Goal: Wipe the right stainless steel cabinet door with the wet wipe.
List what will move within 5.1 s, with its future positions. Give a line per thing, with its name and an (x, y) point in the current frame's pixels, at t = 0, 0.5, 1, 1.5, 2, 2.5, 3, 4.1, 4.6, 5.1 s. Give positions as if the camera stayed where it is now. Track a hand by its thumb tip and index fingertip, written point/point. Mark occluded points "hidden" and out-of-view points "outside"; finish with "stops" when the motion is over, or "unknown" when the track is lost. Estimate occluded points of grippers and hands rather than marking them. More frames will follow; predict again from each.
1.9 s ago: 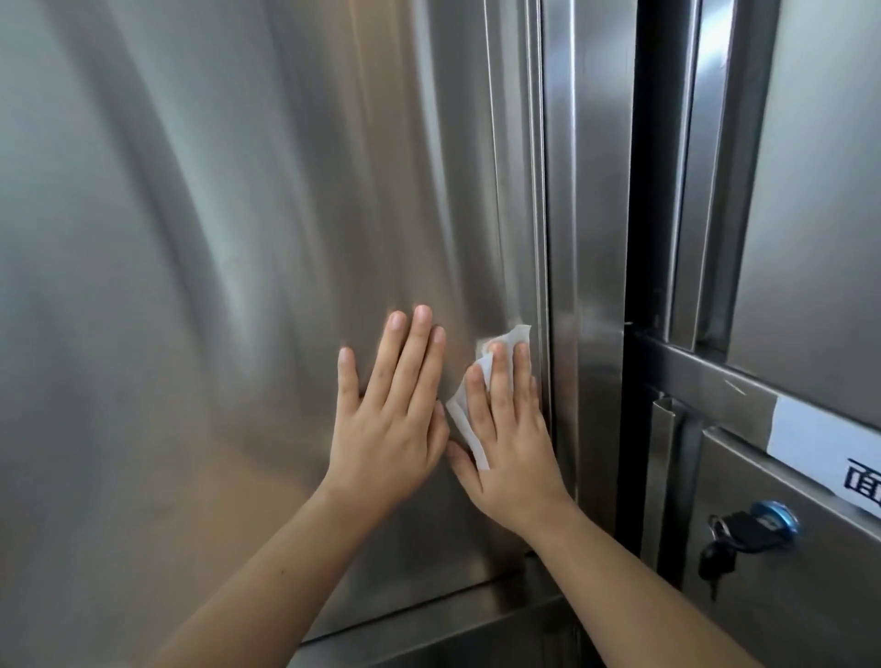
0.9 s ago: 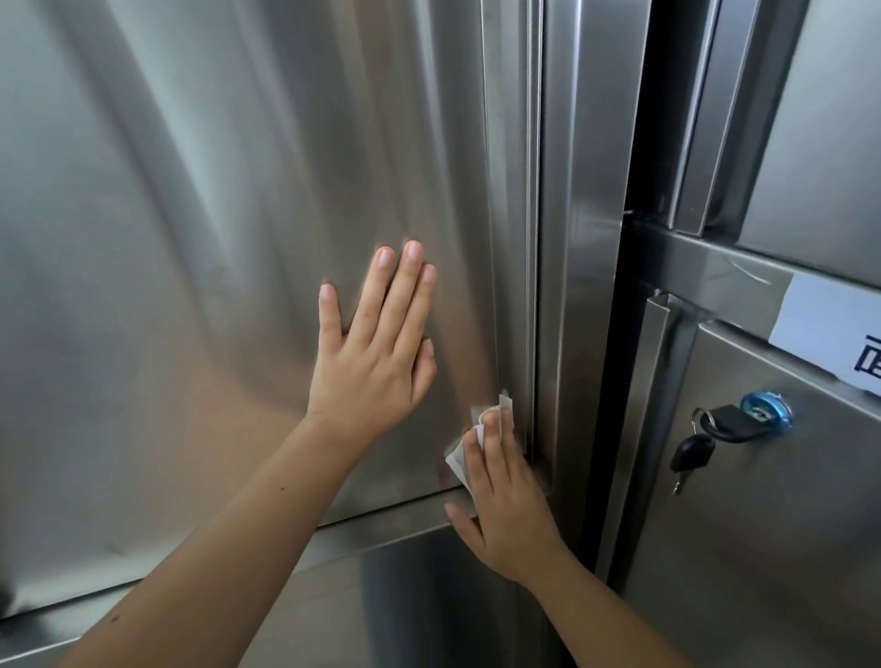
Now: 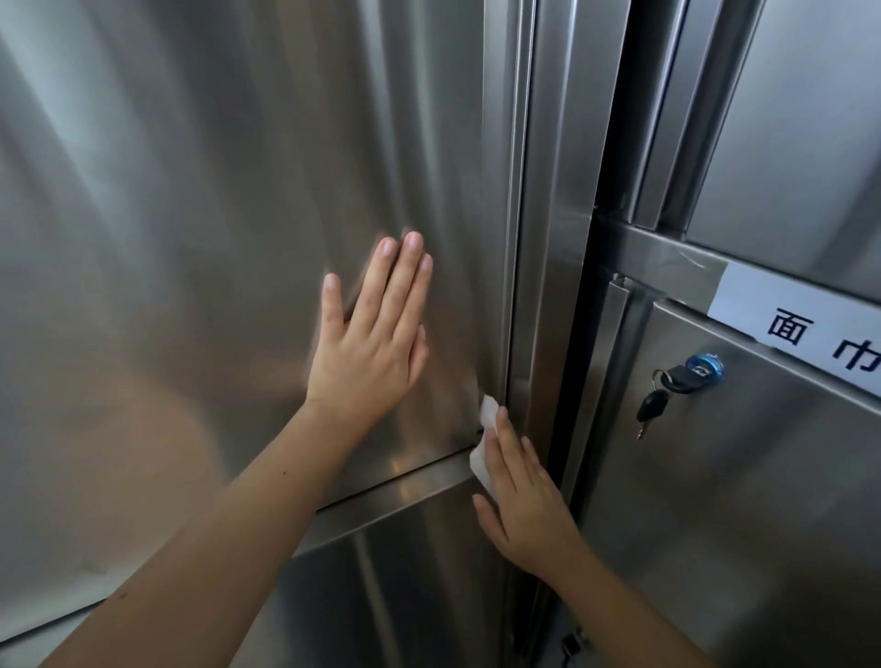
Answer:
white wet wipe: (487, 443) (487, 424) (493, 390) (492, 428) (491, 433) (493, 398) (494, 354) (508, 328) (507, 363) (512, 178)
left hand: (417, 318)/(423, 252) (422, 322)/(427, 256) (422, 321)/(431, 257) (420, 322)/(429, 255) (424, 323)/(433, 257) (422, 323)/(429, 255) (421, 323)/(428, 255) (418, 331)/(424, 264) (419, 331)/(423, 264) (408, 308)/(412, 231)
right hand: (474, 486)/(489, 423) (452, 457)/(492, 409) (457, 420)/(503, 378) (468, 441)/(502, 421) (469, 446)/(506, 418) (475, 424)/(501, 374) (476, 379)/(501, 324) (503, 369)/(500, 297) (495, 403)/(504, 328) (485, 237)/(511, 122)

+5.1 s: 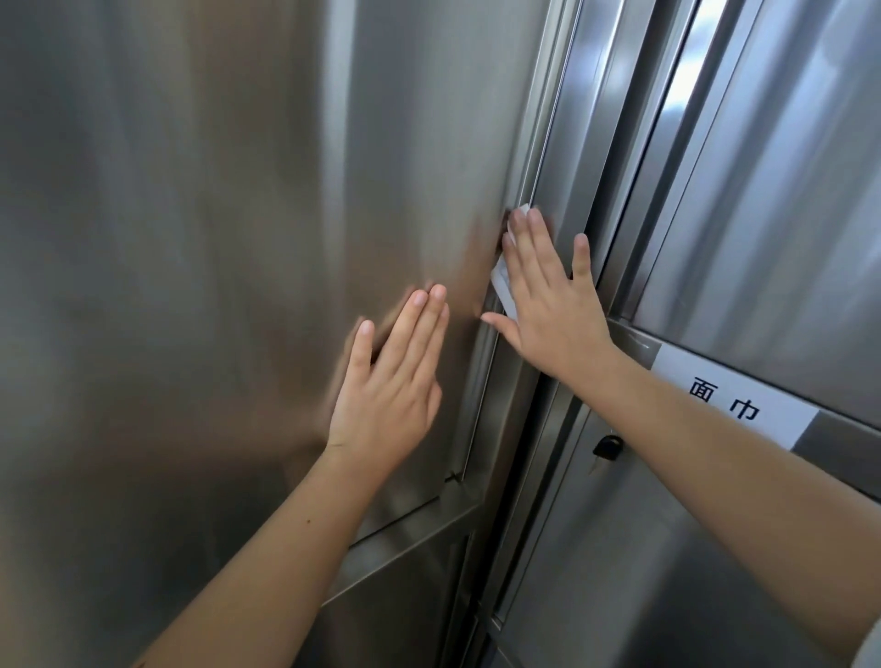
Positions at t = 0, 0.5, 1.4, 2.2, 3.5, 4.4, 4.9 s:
white wet wipe: (511, 262) (543, 126) outside outside outside outside outside
left hand: (424, 361)/(443, 296) (449, 178)/(452, 80) outside outside outside outside outside
right hand: (482, 304)/(514, 221) (505, 174)/(557, 85) outside outside outside outside outside

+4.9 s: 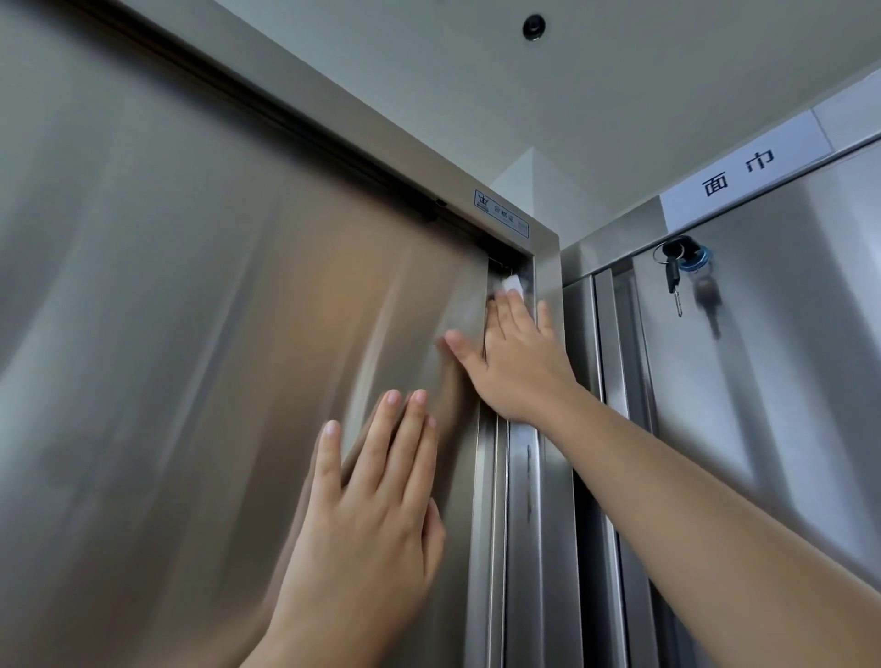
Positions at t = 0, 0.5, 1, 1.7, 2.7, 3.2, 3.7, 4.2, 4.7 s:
white wet wipe: (511, 292) (511, 313) (511, 327) (509, 463) outside outside outside outside outside
left hand: (420, 500)/(411, 422) (420, 498)/(409, 419) (419, 500)/(407, 421) (398, 599)/(390, 492) outside outside outside outside unknown
right hand: (447, 333)/(491, 292) (448, 363)/(487, 309) (450, 389)/(487, 324) (438, 535)/(492, 447) outside outside outside outside outside

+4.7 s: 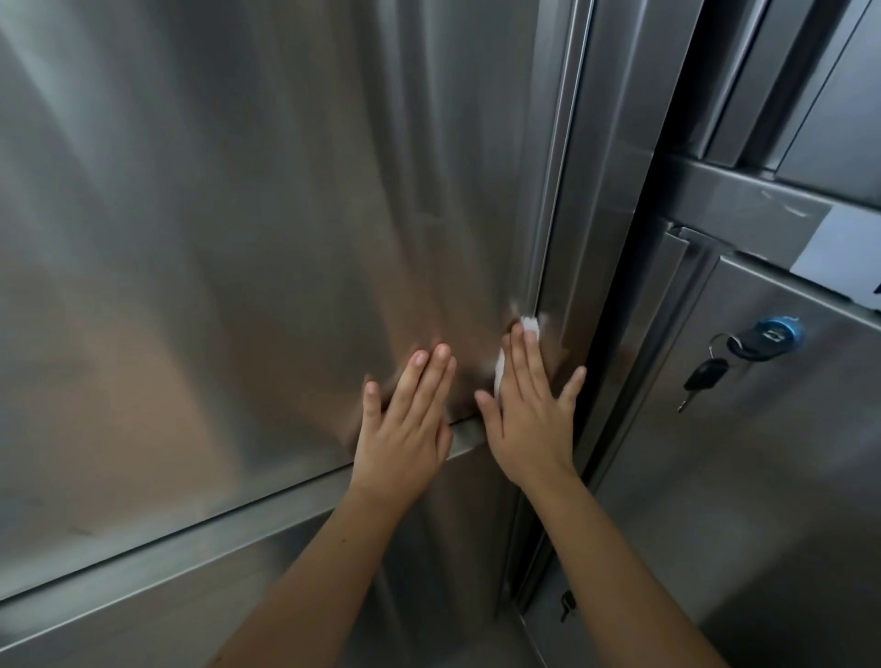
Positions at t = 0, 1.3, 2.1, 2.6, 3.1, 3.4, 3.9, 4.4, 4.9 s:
white wet wipe: (518, 350) (504, 418) (508, 423) (514, 428) (529, 417) (642, 353) outside hidden hidden
left hand: (441, 407)/(447, 353) (444, 411)/(446, 355) (443, 408)/(445, 352) (443, 418)/(450, 362) (469, 419)/(476, 350) (562, 347)/(577, 246) (817, 66)/outside unknown
right hand: (481, 383)/(512, 332) (469, 437)/(500, 388) (500, 458)/(504, 411) (510, 464)/(509, 428) (538, 425)/(540, 406) (675, 369)/(668, 332) outside unknown

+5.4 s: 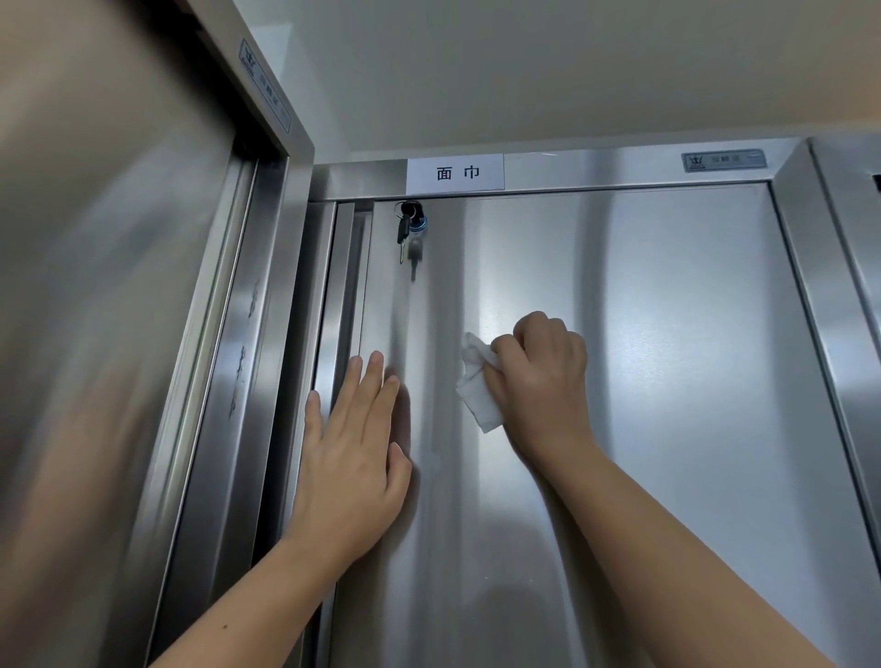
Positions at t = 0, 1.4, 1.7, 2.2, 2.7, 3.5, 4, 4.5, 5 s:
white wet wipe: (479, 381) (369, 244) (367, 220) (359, 217) (357, 220) (353, 300) (341, 396) (331, 493) (318, 638)
left hand: (392, 441)/(389, 382) (343, 427)/(333, 364) (342, 429)/(331, 366) (342, 431)/(331, 368) (340, 434)/(330, 370) (345, 502)/(314, 429) (343, 616)/(317, 538) outside/(317, 633) outside
right hand: (506, 345)/(518, 365) (348, 294)/(359, 238) (326, 264)/(350, 213) (322, 258)/(341, 208) (326, 265)/(339, 210) (330, 354)/(329, 294) (328, 467)/(317, 395) (327, 579)/(309, 497) outside/(297, 648)

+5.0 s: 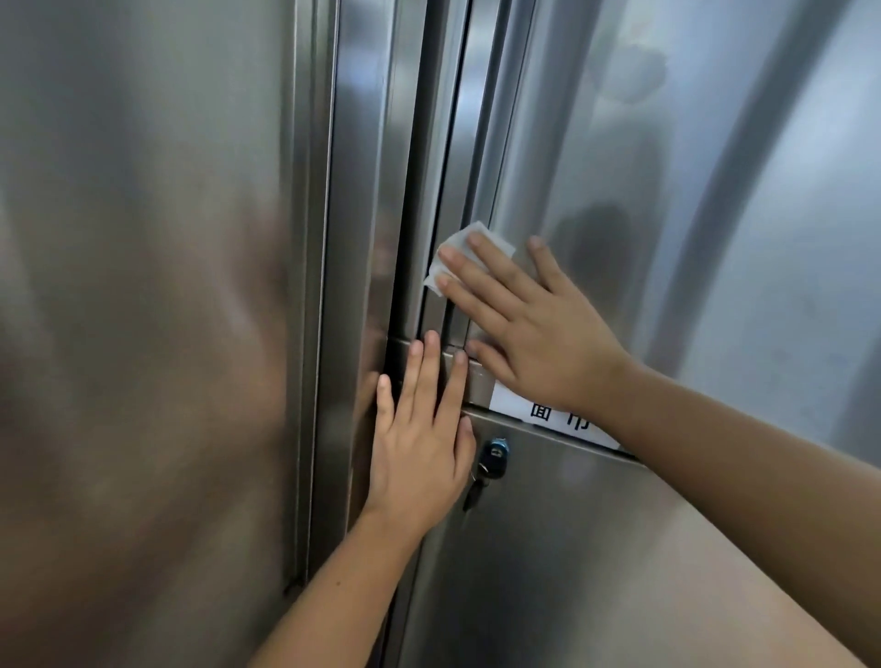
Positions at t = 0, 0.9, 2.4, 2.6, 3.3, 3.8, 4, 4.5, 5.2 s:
white wet wipe: (467, 260) (457, 320) outside outside outside outside outside outside outside
left hand: (460, 410)/(452, 345) (446, 450)/(440, 386) (470, 34)/outside outside outside outside outside outside outside
right hand: (471, 334)/(447, 265) (481, 377)/(446, 331) (509, 35)/outside outside outside outside outside outside outside

